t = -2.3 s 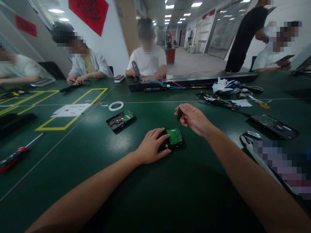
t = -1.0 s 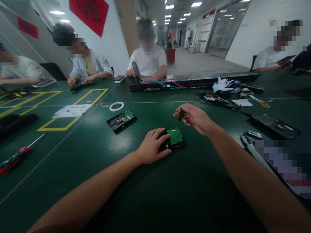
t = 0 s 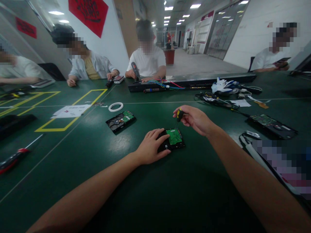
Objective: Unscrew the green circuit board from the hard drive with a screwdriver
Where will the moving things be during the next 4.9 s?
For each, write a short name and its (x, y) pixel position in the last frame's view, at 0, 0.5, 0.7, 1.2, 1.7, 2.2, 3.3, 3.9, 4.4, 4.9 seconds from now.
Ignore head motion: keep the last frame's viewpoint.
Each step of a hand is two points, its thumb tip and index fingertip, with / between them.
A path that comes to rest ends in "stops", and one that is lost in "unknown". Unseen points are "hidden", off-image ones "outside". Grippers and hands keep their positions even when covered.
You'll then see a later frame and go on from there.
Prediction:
right hand: (181, 108)/(175, 112) (181, 105)/(180, 111) (181, 106)/(180, 111) (181, 107)/(177, 109) (180, 108)/(177, 112) (180, 109)/(176, 111) (183, 105)/(181, 106) (183, 105)/(179, 107) (184, 106)/(178, 109) (184, 105)/(180, 107)

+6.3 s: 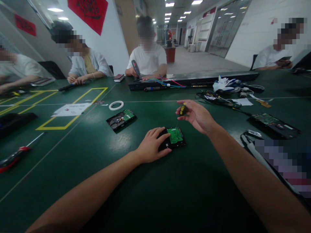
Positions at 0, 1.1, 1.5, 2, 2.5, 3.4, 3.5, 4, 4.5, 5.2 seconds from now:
right hand: (184, 103)/(179, 102) (181, 110)/(179, 103) (179, 112)/(182, 103) stops

